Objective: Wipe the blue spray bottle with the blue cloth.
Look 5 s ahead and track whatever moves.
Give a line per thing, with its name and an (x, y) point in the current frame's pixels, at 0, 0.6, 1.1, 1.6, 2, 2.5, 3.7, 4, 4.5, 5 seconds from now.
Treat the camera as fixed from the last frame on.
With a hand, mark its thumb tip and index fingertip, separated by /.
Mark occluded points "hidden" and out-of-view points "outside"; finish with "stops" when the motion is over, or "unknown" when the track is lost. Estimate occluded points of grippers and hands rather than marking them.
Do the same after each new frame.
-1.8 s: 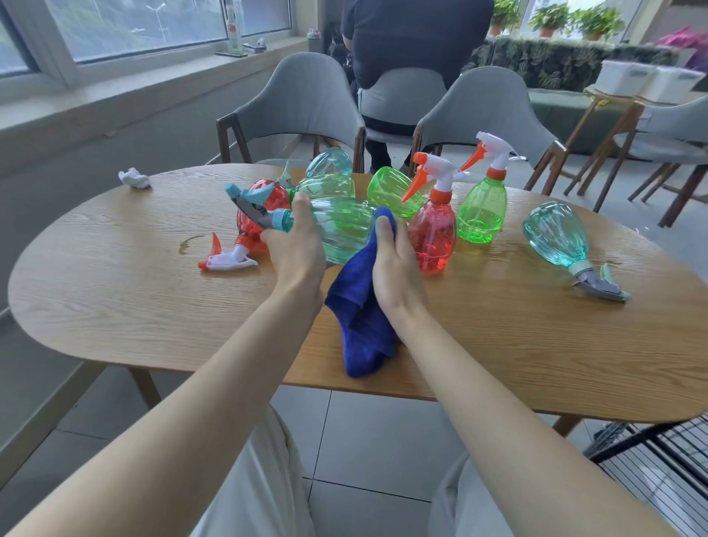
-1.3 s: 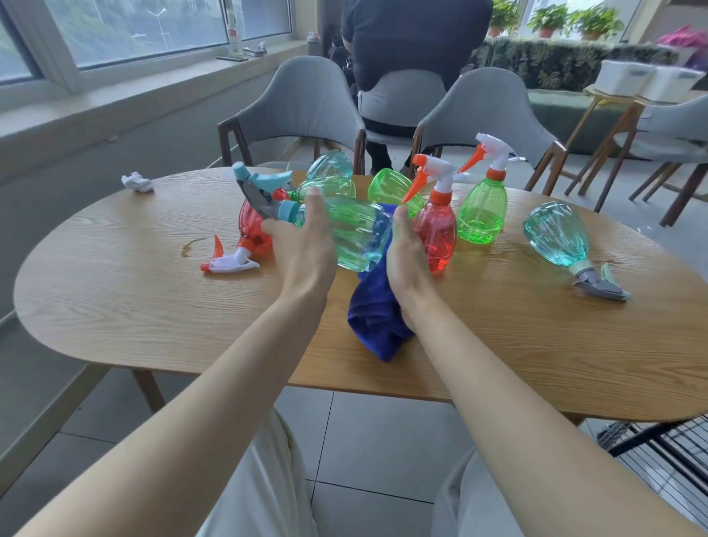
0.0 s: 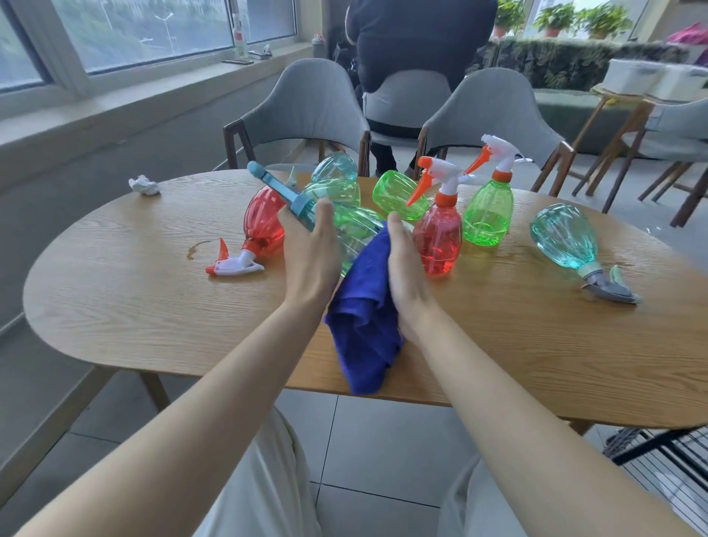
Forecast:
translucent blue spray bottle: (345, 229) (348, 224) (349, 224) (345, 223) (355, 227) (349, 228) (355, 247) (352, 246) (351, 245) (340, 238)
blue cloth: (364, 313) (370, 296) (364, 304) (363, 306) (372, 302) (367, 317) (387, 297) (379, 302) (385, 288) (378, 280)
left hand: (323, 203)/(315, 204) (336, 183)/(323, 209) (345, 193)/(326, 201) (336, 195)/(335, 202) (348, 196)/(348, 212) (356, 197)/(335, 206) (368, 221)/(370, 230) (361, 218)/(351, 226) (365, 218)/(363, 218) (353, 210)/(347, 214)
right hand: (387, 214)/(370, 233) (389, 214)/(376, 218) (387, 216)/(374, 218) (384, 208)/(369, 213) (404, 212)/(383, 225) (383, 215)/(369, 227) (383, 222)/(365, 222) (375, 217)/(363, 229) (376, 204)/(359, 221) (365, 200)/(341, 216)

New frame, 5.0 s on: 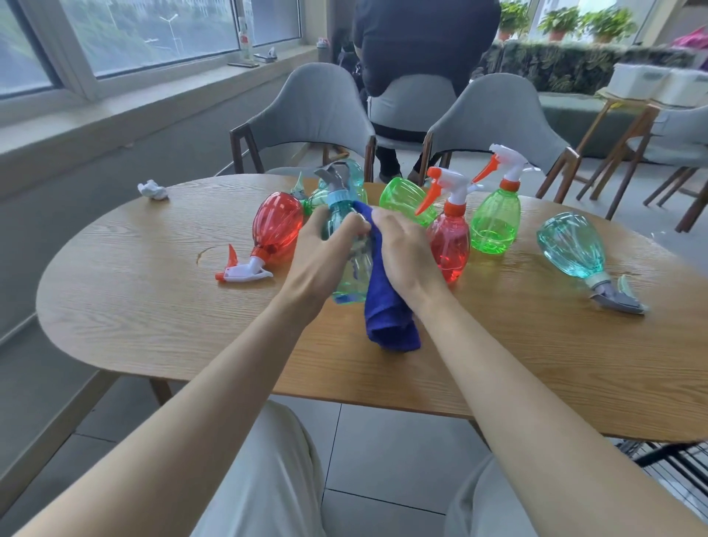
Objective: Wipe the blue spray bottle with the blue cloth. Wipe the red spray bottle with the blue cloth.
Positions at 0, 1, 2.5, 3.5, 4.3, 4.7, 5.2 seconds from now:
translucent blue spray bottle: (352, 250) (226, 161) (232, 193) stops
blue cloth: (386, 290) (295, 239) (339, 283) (339, 268) (304, 276) (305, 276) (310, 272)
translucent red spray bottle: (273, 230) (273, 230) (275, 228) (304, 258) (295, 240) (291, 232) (306, 220)
left hand: (362, 220)/(356, 225) (248, 148)/(219, 141) (275, 266)/(254, 251) (302, 166)/(305, 193) (300, 170)/(309, 202) (300, 173)/(317, 190) (298, 168)/(322, 193)
right hand: (374, 211)/(350, 226) (268, 180)/(273, 194) (321, 234)/(330, 231) (348, 188)/(346, 207) (314, 222)/(320, 229) (313, 214)/(323, 224) (310, 214)/(326, 222)

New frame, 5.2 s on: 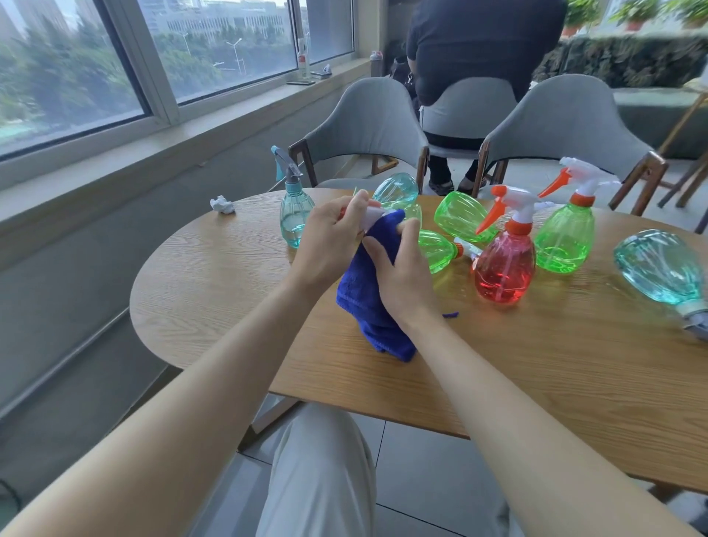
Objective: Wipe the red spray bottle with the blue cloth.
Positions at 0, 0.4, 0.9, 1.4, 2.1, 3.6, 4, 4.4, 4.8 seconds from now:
blue cloth: (370, 290) (392, 293) (376, 264) (382, 266) (384, 296) (371, 290) stops
translucent red spray bottle: (365, 238) (372, 255) (366, 272) (361, 270) (359, 263) (364, 245) (364, 247) (366, 237) (365, 240)
left hand: (362, 191)/(383, 214) (360, 190)/(383, 212) (358, 190)/(364, 219) (368, 198)/(380, 190) (351, 187)/(342, 202) (367, 201)/(372, 197) (368, 202)/(373, 199) (366, 202)/(366, 201) (368, 201)/(366, 200)
right hand: (371, 234)/(386, 242) (413, 235)/(406, 248) (370, 207)/(367, 198) (377, 211)/(385, 204) (395, 239)/(390, 256) (379, 235)/(381, 240) (376, 240)/(381, 242) (370, 236)/(377, 235) (382, 231)/(383, 231)

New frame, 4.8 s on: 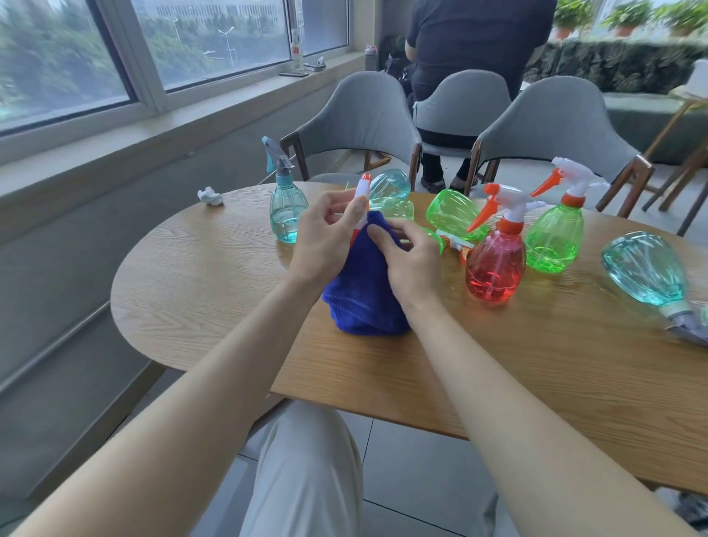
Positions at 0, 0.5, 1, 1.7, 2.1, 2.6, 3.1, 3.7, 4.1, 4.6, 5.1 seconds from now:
blue cloth: (364, 283) (365, 285) (364, 286) (372, 292) (367, 298) (370, 302) (369, 299) (372, 299) (373, 302) (372, 304) (373, 298)
translucent red spray bottle: (356, 235) (357, 238) (354, 241) (358, 247) (359, 251) (360, 260) (361, 260) (364, 261) (367, 262) (366, 261) (362, 259)
left hand: (360, 195)/(357, 194) (359, 196)/(358, 195) (359, 195)/(358, 196) (361, 197)/(358, 197) (362, 194)/(358, 199) (358, 192)/(357, 226) (356, 240)/(373, 231) (376, 237)/(363, 224) (374, 233)/(369, 245) (376, 226)/(362, 229) (377, 226)/(354, 235)
right hand: (373, 226)/(374, 226) (367, 236)/(373, 233) (367, 233)/(372, 229) (368, 243)/(380, 233) (389, 247)/(378, 265) (395, 254)/(384, 280) (386, 253)/(373, 249) (393, 250)/(377, 248) (394, 254)/(382, 262) (385, 261)/(384, 267) (385, 252)/(383, 244)

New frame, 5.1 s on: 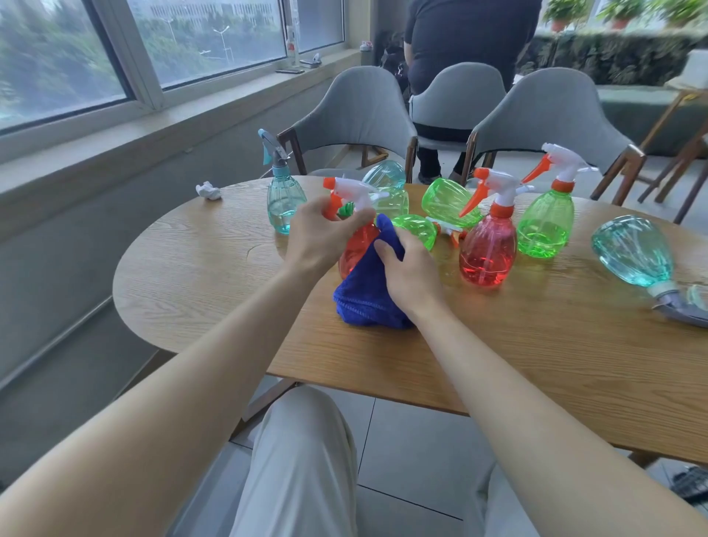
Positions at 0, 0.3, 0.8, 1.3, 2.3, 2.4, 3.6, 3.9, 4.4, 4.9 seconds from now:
blue cloth: (370, 283) (369, 289) (373, 290) (378, 276) (403, 275) (401, 274) (425, 289) (425, 294) (404, 269) (405, 267)
translucent red spray bottle: (357, 245) (358, 247) (364, 247) (352, 234) (377, 235) (376, 235) (394, 235) (395, 237) (376, 225) (378, 223)
left hand: (372, 212)/(350, 222) (379, 212)/(361, 223) (373, 196)/(355, 237) (323, 198)/(331, 211) (360, 200)/(371, 212) (368, 199)/(377, 215) (398, 206)/(405, 214) (403, 206)/(408, 222) (380, 196)/(381, 205) (384, 186)/(385, 207)
right hand: (380, 238)/(378, 231) (379, 244)/(379, 249) (387, 240)/(382, 238) (378, 242)/(395, 211) (399, 237)/(404, 209) (397, 229)/(400, 206) (428, 216)/(414, 221) (429, 213)/(414, 216) (401, 255)/(407, 213) (384, 258)/(412, 207)

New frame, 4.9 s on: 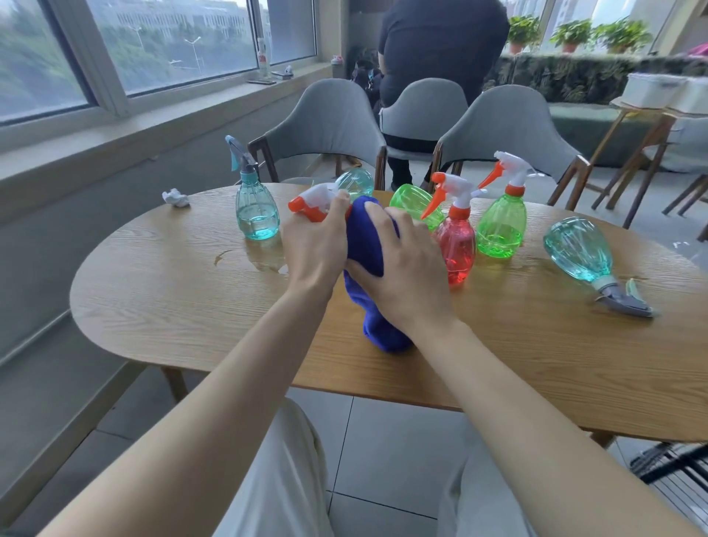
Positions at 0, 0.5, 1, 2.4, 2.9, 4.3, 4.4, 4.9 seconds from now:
blue cloth: (368, 266) (390, 273) (377, 275) (367, 287) (366, 284) (370, 283) (373, 286) (374, 293)
translucent red spray bottle: (341, 224) (354, 226) (350, 224) (349, 230) (348, 231) (340, 292) (338, 293) (338, 300)
left hand: (345, 189)/(347, 208) (329, 191)/(329, 202) (319, 193)/(322, 209) (330, 205)/(329, 207) (344, 189)/(345, 211) (362, 228)/(361, 246) (362, 233)/(364, 247) (369, 239)/(366, 248)
right hand: (348, 257)/(374, 208) (417, 217)/(373, 239) (380, 228)/(391, 222) (364, 236)/(374, 237) (369, 233)/(367, 236) (369, 210)/(359, 219) (372, 210)/(367, 230) (377, 222)/(391, 232)

